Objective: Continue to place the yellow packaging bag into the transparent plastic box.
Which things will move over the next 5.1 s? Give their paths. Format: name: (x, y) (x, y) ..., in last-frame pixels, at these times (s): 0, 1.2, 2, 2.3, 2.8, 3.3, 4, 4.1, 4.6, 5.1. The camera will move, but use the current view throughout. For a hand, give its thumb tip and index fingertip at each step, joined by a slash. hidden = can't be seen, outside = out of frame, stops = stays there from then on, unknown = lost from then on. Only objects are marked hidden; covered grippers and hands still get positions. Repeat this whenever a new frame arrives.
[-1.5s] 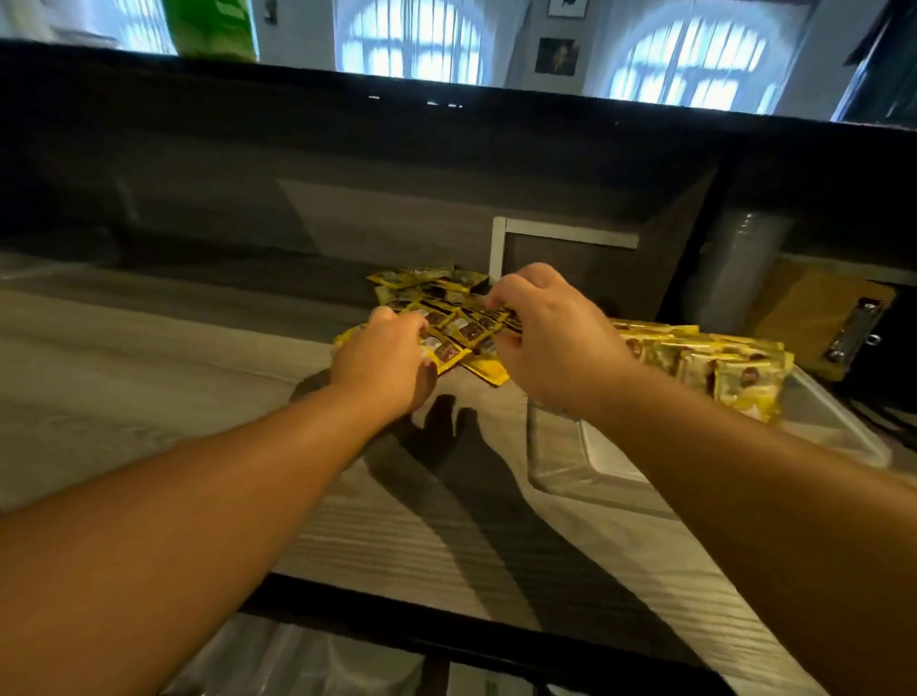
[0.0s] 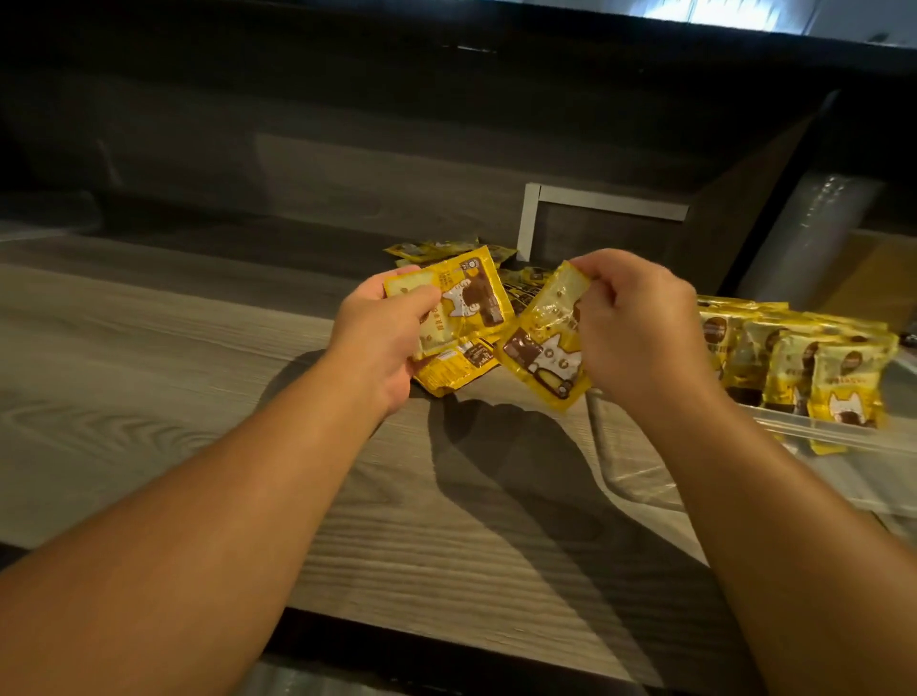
yellow cat-print packet: (456, 299) (772, 356) (778, 401) (794, 426) (809, 434) stops
yellow cat-print packet: (553, 337) outside (884, 409) (878, 419) stops
yellow cat-print packet: hidden hidden hidden hidden hidden (488, 359) (467, 333) (468, 328) (494, 314) (559, 281)
yellow cat-print packet: hidden hidden hidden hidden (558, 317) (541, 359) (566, 326) (585, 325) (601, 283) (751, 267)
left hand: (437, 295)/(425, 272) (844, 337)/(876, 300) (838, 359)/(845, 326) (831, 352)/(852, 306) (522, 347)/(507, 310) (515, 360)/(496, 313) (459, 294)/(473, 272) (455, 312)/(471, 270) (495, 297)/(507, 297) (546, 275)/(548, 241)
right hand: (598, 275)/(569, 253) outside/(914, 301) (875, 368)/(851, 332) (894, 327)/(864, 283) (589, 327)/(555, 281) (536, 368)/(546, 327) (547, 349)/(555, 297) (578, 337)/(585, 275) (610, 273)/(622, 246) (744, 237)/(778, 217)

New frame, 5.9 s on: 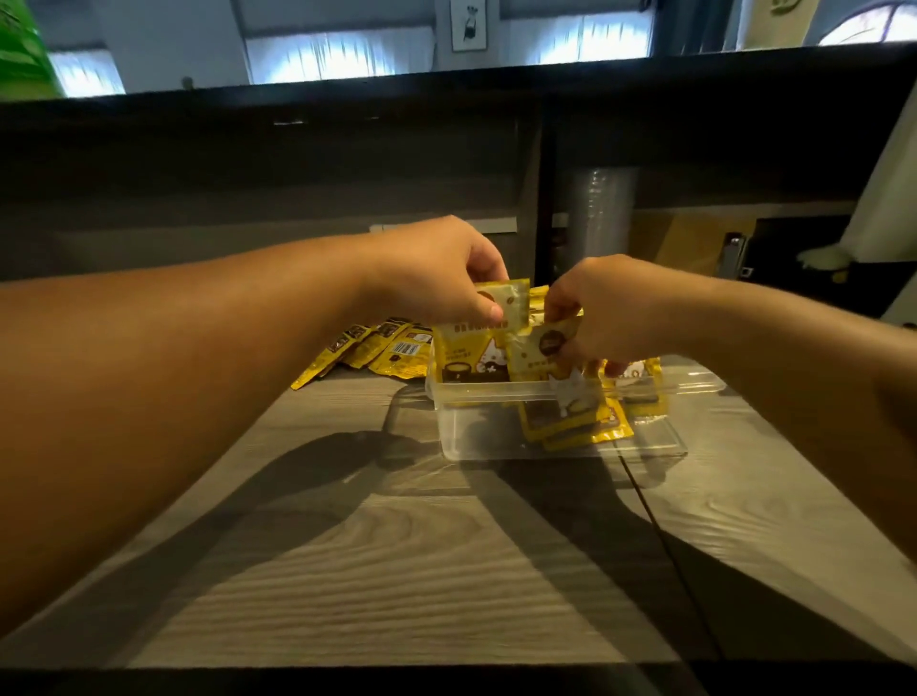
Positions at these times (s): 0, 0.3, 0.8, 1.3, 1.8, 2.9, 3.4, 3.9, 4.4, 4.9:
yellow cat-print packet: (479, 333) (487, 312) (512, 367) (501, 383) (505, 387) (498, 395) stops
yellow cat-print packet: (557, 383) (561, 393) (582, 370) (570, 362) (567, 366) (569, 391) stops
yellow cat-print packet: hidden hidden hidden hidden hidden (314, 358) (290, 342) (257, 307) (369, 269) (472, 292)
yellow cat-print packet: hidden hidden hidden hidden hidden hidden (325, 414) (276, 375) (514, 287) (563, 328)
left hand: (509, 314)/(516, 308) (509, 286)/(517, 275) (534, 340)/(538, 327) (533, 335)/(526, 319) (523, 335)/(521, 310) (316, 372)/(304, 350) (241, 317)/(259, 354) (264, 324)/(241, 304) (345, 278)/(317, 223) (440, 280)/(471, 234)
right hand: (553, 361)/(542, 333) (561, 356)/(542, 345) (555, 346)/(556, 323) (585, 355)/(565, 313) (577, 356)/(542, 284) (337, 382)/(370, 360) (291, 440)/(321, 406) (243, 291)/(257, 320) (514, 181)/(510, 222) (527, 255)/(548, 273)

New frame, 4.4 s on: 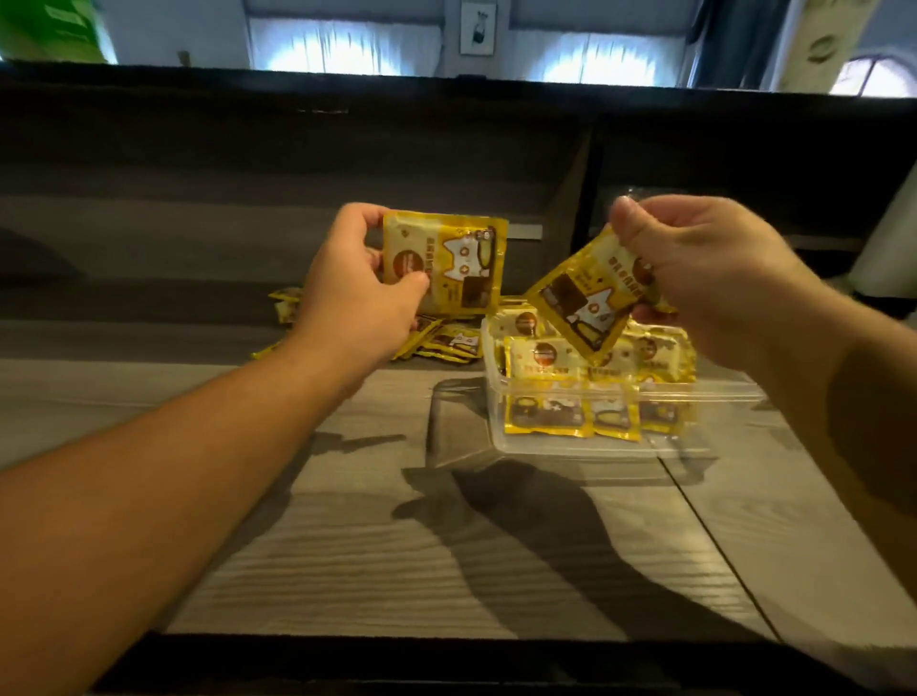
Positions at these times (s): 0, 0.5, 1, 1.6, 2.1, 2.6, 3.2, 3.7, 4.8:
yellow cat-print packet: (444, 264) (540, 294) (559, 332) (535, 346) (524, 394) (522, 397) hidden hidden hidden
yellow cat-print packet: (598, 293) (618, 334) (600, 293) (597, 356) (591, 384) (590, 374) (595, 359) (582, 379) (576, 376)
left hand: (420, 271)/(400, 215) (511, 280)/(546, 239) (544, 313)/(574, 288) (552, 351)/(559, 298) (553, 378)/(579, 275) (565, 396)/(570, 284) (572, 390)/(558, 304) (567, 374)/(566, 265) (486, 327)/(484, 272)
right hand: (611, 194)/(601, 232) (594, 263)/(604, 282) (576, 271)/(557, 266) (619, 334)/(601, 328) (583, 359)/(592, 342) (630, 392)/(590, 278) (610, 384)/(589, 291) (566, 370)/(558, 271) (548, 386)/(517, 277)

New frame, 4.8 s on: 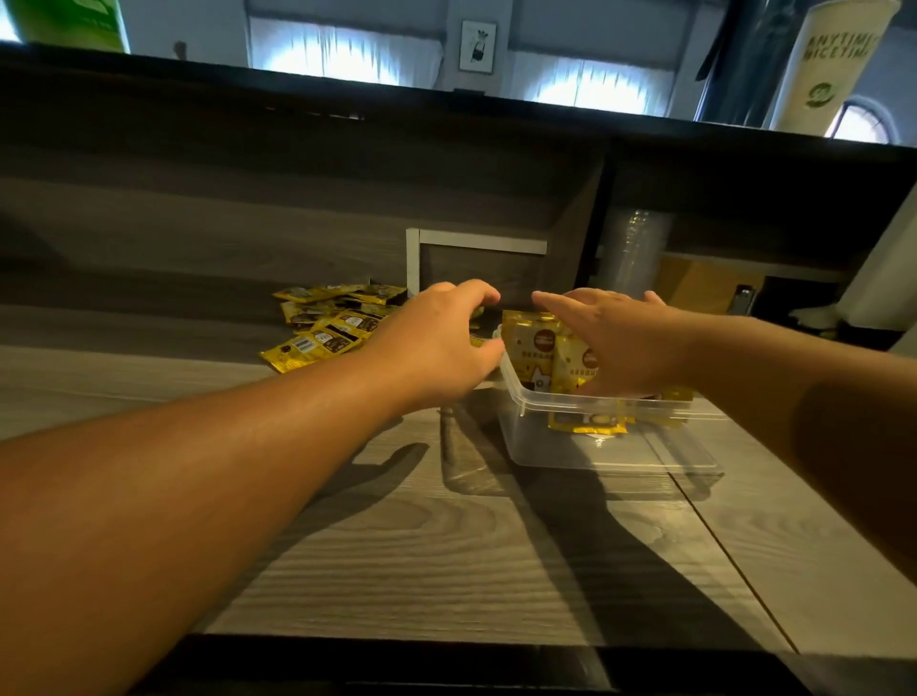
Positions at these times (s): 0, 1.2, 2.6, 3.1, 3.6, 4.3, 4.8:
yellow cat-print packet: hidden (298, 313) (293, 310) (521, 276) (590, 353) (543, 378) (537, 376)
yellow cat-print packet: hidden (328, 345) (335, 296) (634, 264) (694, 338) (621, 384) (604, 392)
left hand: (505, 337)/(503, 283) (272, 318)/(282, 344) (280, 306)/(267, 275) (501, 240)/(503, 221) (602, 318)/(607, 306) (571, 341)/(559, 323) (555, 321)/(554, 306)
right hand: (559, 398)/(531, 290) (341, 378)/(349, 326) (372, 229)/(375, 211) (656, 238)/(646, 220) (699, 311)/(700, 286) (606, 353)/(600, 328) (589, 363)/(587, 333)

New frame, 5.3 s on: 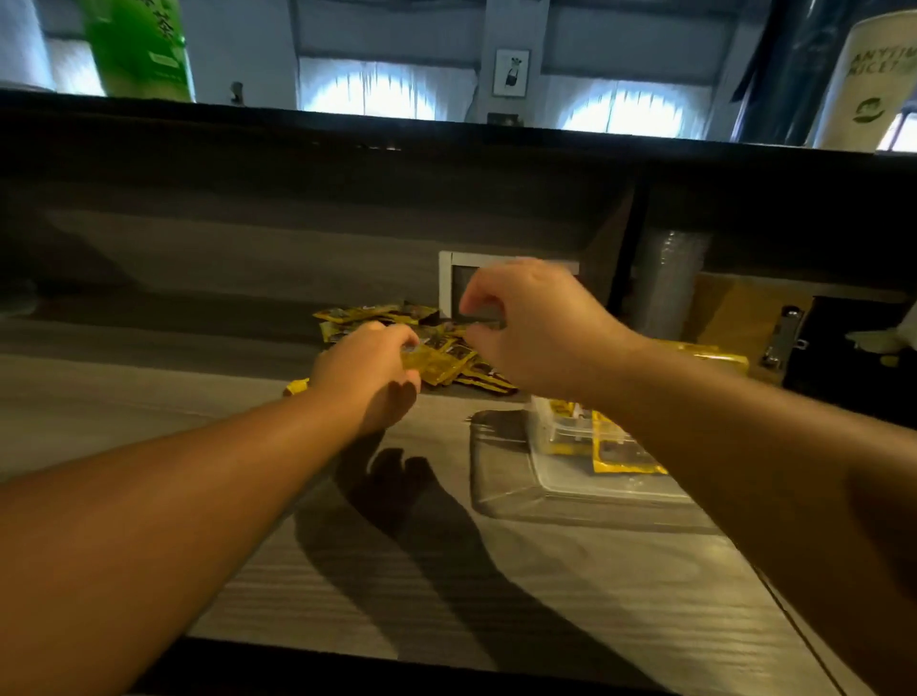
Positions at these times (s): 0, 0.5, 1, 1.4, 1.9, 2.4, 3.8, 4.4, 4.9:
yellow cat-print packet: (298, 387) (318, 383) (337, 379) (351, 389) (365, 409) (434, 432) (667, 410) (620, 418) (620, 418)
yellow cat-print packet: hidden hidden (395, 396) (421, 440) (469, 633) (651, 481) (770, 386) (723, 434) (721, 435)
left hand: (418, 367)/(419, 334) (383, 380)/(383, 379) (297, 340)/(318, 313) (326, 371)/(329, 325) (329, 384)/(315, 359) (397, 447)/(386, 403) (655, 382)/(647, 353) (563, 361)/(553, 340) (383, 435)/(377, 397)
right hand: (466, 328)/(451, 303) (407, 398)/(410, 364) (429, 419)/(407, 383) (406, 505)/(394, 462) outside/(433, 607) (646, 458)/(649, 382) (747, 353)/(725, 331) (702, 395)/(690, 364) (475, 382)/(456, 357)

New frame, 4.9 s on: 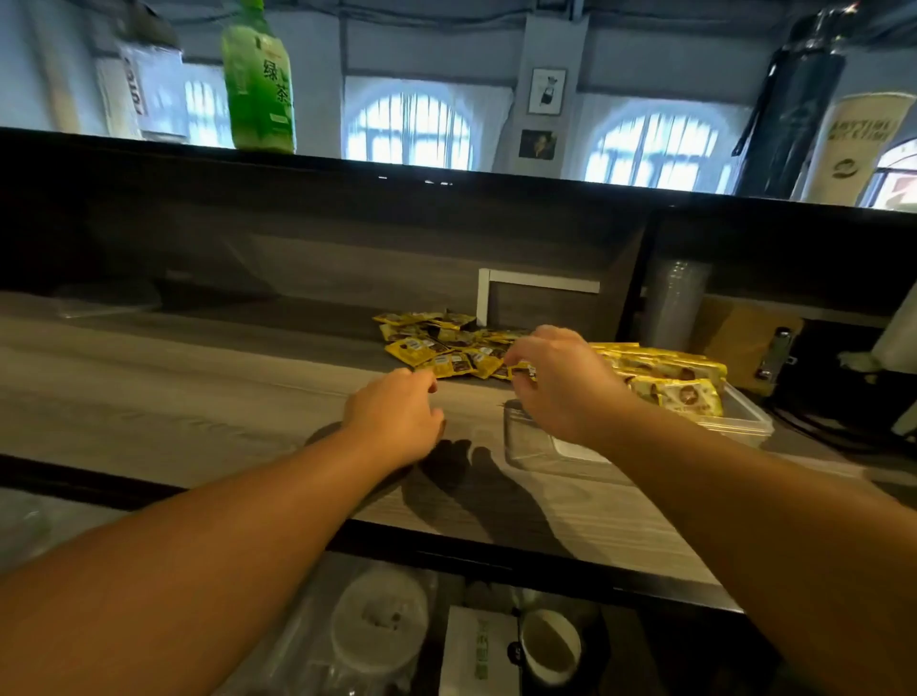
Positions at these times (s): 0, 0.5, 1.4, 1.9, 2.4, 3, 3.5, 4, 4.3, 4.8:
yellow cat-print packet: hidden hidden (403, 414) (495, 377) (603, 311) (637, 381) (627, 422) (628, 424) (623, 407) (629, 397)
yellow cat-print packet: (449, 366) (416, 370) (422, 414) (561, 394) (715, 313) (678, 401) (676, 426) (673, 419) (670, 413) (664, 421)
left hand: (442, 407)/(437, 380) (371, 385)/(359, 357) (394, 424)/(428, 409) (479, 342)/(489, 334) (569, 301)/(585, 283) (616, 373)/(632, 361) (630, 395)/(629, 378) (636, 399)/(647, 340) (634, 401)/(631, 350) (619, 406)/(631, 341)
right hand: (512, 370)/(499, 352) (407, 381)/(408, 364) (442, 422)/(410, 413) (601, 364)/(564, 352) (732, 307)/(735, 264) (664, 393)/(652, 373) (671, 406)/(639, 352) (660, 408)/(635, 345) (655, 411)/(634, 339) (639, 401)/(630, 339)

